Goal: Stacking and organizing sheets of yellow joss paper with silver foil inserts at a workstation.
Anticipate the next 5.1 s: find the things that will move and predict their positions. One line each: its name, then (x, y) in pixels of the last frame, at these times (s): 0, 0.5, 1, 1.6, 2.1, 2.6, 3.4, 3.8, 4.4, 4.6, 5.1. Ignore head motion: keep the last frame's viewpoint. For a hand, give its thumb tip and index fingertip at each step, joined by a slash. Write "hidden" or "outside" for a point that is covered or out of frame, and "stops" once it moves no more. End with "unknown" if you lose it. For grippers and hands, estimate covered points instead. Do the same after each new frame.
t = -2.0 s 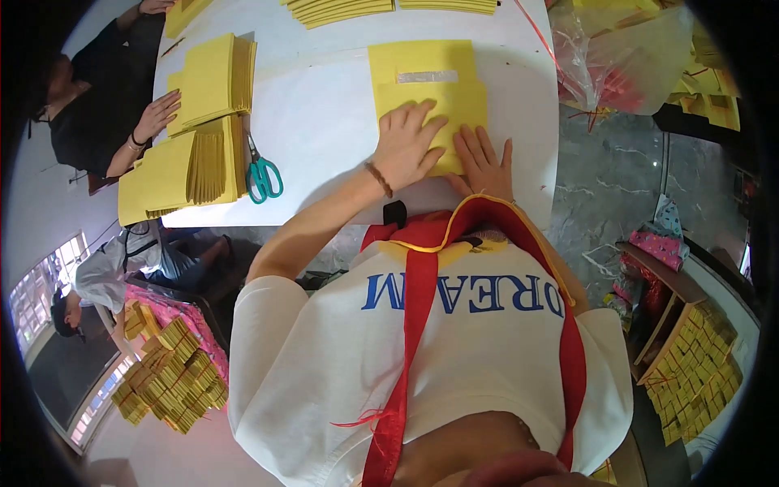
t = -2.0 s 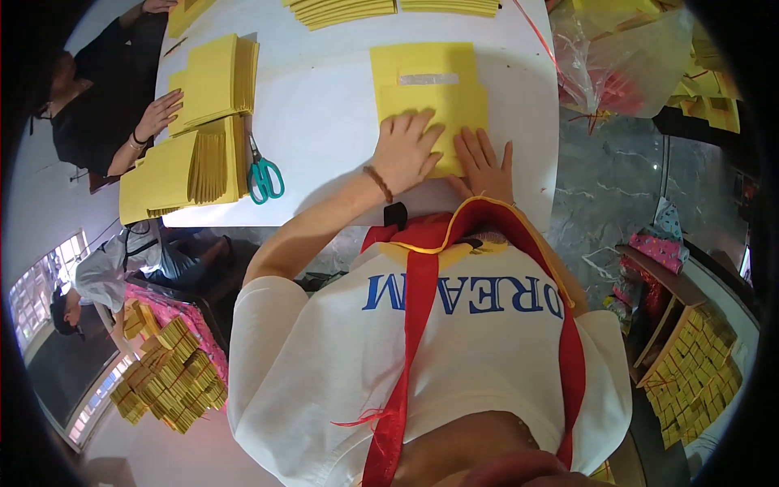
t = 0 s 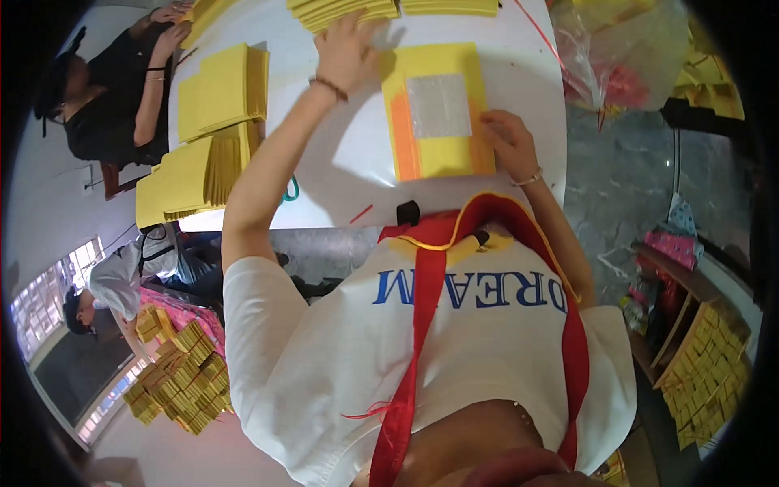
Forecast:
folded yellow joss paper packet: (436, 110) (436, 109) (436, 103) (436, 101) (438, 108) (443, 146) (436, 122) stops
left hand: (375, 51)/(384, 24) (434, 173)/(439, 154) (428, 145)/(427, 143) (428, 143)/(428, 146) (411, 157)/(421, 121) (391, 171)/(416, 158) (404, 129)/(404, 125) (403, 121)/(386, 110) (457, 144)/(453, 111) (454, 144)/(451, 110) (436, 146)/(449, 119)
right hand: (489, 133)/(489, 119) (483, 133)/(479, 119) (486, 123)/(480, 115) (487, 122)/(480, 115) (481, 136)/(477, 122) (487, 175)/(479, 162) (473, 127)/(477, 108) (474, 126)/(480, 108) (468, 157)/(475, 124) (461, 180)/(465, 143) (524, 121)/(507, 112)

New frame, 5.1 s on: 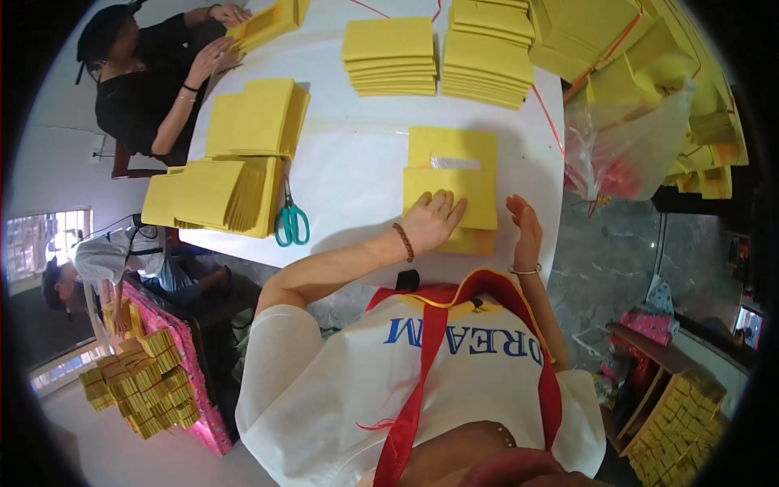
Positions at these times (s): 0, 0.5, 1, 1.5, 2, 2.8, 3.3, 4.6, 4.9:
folded yellow joss paper packet: (452, 198) (387, 28) (392, 52) (394, 46) (391, 40) stops
left hand: (445, 220)/(461, 197) (376, 47)/(392, 28) (384, 80)/(402, 58) (388, 79)/(402, 45) (413, 118)/(427, 90) (439, 237)/(441, 226) (435, 224)/(434, 222) (413, 226)/(419, 218) (422, 193)/(419, 193)
right hand: (526, 208)/(512, 197) (524, 208)/(509, 202) (519, 212)/(508, 206) (509, 208)/(504, 201) (502, 212)/(503, 201) (492, 214)/(489, 205) (496, 207)/(489, 205) (480, 244)/(480, 236) (485, 208)/(498, 191)

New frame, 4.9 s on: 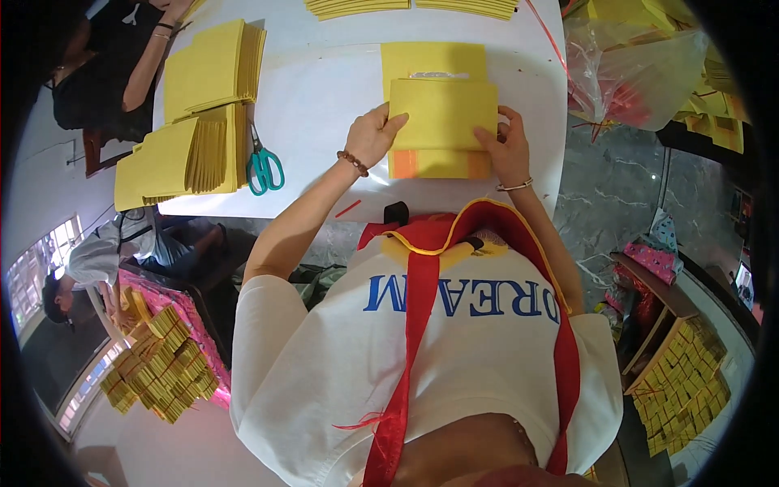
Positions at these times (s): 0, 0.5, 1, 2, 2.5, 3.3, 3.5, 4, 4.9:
folded yellow joss paper packet: (443, 116) (438, 111) (438, 111) (443, 114) outside outside outside outside (346, 54)
stack of folded yellow joss paper: (357, 7) (357, 7) (357, 7) (357, 7) (357, 7) outside outside outside (304, 13)
left hand: (403, 115)/(400, 116) (401, 111)/(397, 112) (452, 126)/(449, 95) (432, 139)/(450, 111) outside outside outside outside (318, 67)/(292, 33)
right hand: (477, 128)/(492, 109) (475, 120)/(492, 104) (475, 120)/(490, 107) (517, 131)/(500, 118) (495, 92)/(490, 82) (386, 14)/outside (385, 14)/outside (397, 12)/outside (376, 51)/outside

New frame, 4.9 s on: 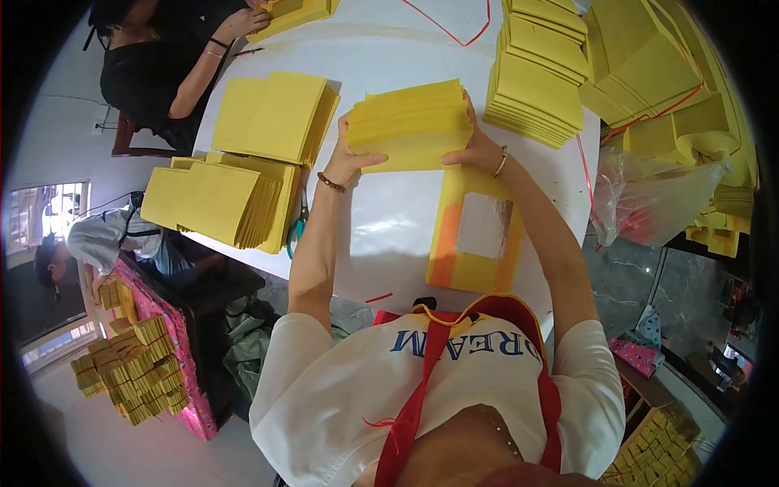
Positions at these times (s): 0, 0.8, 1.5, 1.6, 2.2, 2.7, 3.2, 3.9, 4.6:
folded yellow joss paper packet: (410, 151) (415, 145) (426, 115) (426, 105) (407, 121) (420, 127) (427, 142) (428, 140) (429, 115)
stack of folded yellow joss paper: (408, 125) (412, 115) (420, 110) (412, 98) (396, 91) (413, 98) (423, 109) (429, 106) (426, 98)
left hand: (384, 159)/(365, 111) (398, 149)/(349, 96) (351, 117)/(345, 85) (320, 128)/(338, 80) (394, 131)/(353, 78) (416, 133)/(384, 91) (420, 144)/(396, 98) (408, 135)/(380, 54) (408, 106)/(396, 28)
right hand: (441, 162)/(456, 95) (442, 147)/(453, 93) (448, 134)/(447, 103) (448, 130)/(445, 105) (467, 86)/(457, 57) (475, 70)/(433, 63) (434, 162)/(457, 83) (435, 138)/(458, 81) (442, 142)/(484, 81)

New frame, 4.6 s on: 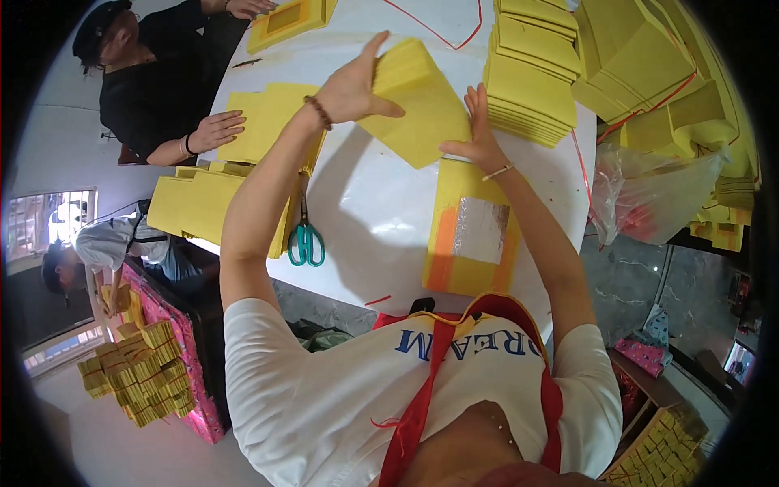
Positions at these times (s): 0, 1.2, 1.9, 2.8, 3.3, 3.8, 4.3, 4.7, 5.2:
folded yellow joss paper packet: (420, 119) (407, 143) hidden hidden hidden hidden (470, 145) (481, 169) (464, 169)
stack of folded yellow joss paper: (415, 102) (405, 116) (437, 94) (451, 147) (447, 149) (443, 152) (445, 149) (474, 175) (460, 190)
left hand: (399, 112)/(384, 36) (383, 144)/(371, 100) (337, 77)/(341, 53) (409, 131)/(398, 109) (424, 135)/(396, 111) (429, 134)/(389, 115) (425, 138)/(383, 121) (416, 178)/(432, 138) (422, 188)/(437, 171)
right hand: (436, 145)/(475, 83) (431, 142)/(446, 96) (489, 114)/(458, 104) (491, 159)/(453, 141) (487, 161)/(451, 142) (476, 165)/(446, 152) (481, 168)/(457, 155) (498, 188)/(486, 176) (504, 185)/(496, 169)

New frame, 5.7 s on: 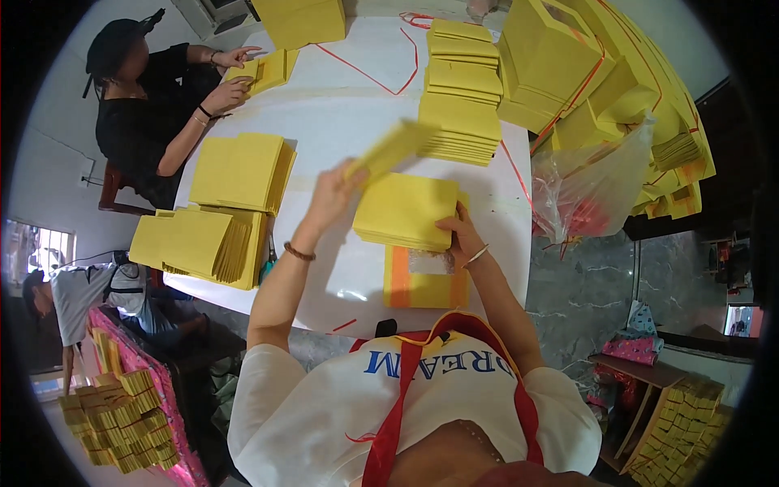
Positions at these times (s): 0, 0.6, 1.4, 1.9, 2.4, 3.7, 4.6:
folded yellow joss paper packet: (389, 151) (377, 140) (371, 140) stops
stack of folded yellow joss paper: (407, 212) (471, 209) (436, 177) (402, 159) (371, 31) (393, 36) hidden
left hand: (361, 175)/(366, 165) (355, 151)/(366, 136) (355, 151)/(388, 152) (369, 162)/(365, 138) (344, 45)/(354, 42) (365, 17)/(355, 23) (376, 246)/(365, 233)
right hand: (438, 223)/(449, 198) (514, 237)/(498, 220) (479, 202)/(467, 179) (447, 167)/(449, 133) (494, 243)/(512, 222) (485, 254)/(505, 229) (475, 258)/(475, 241)

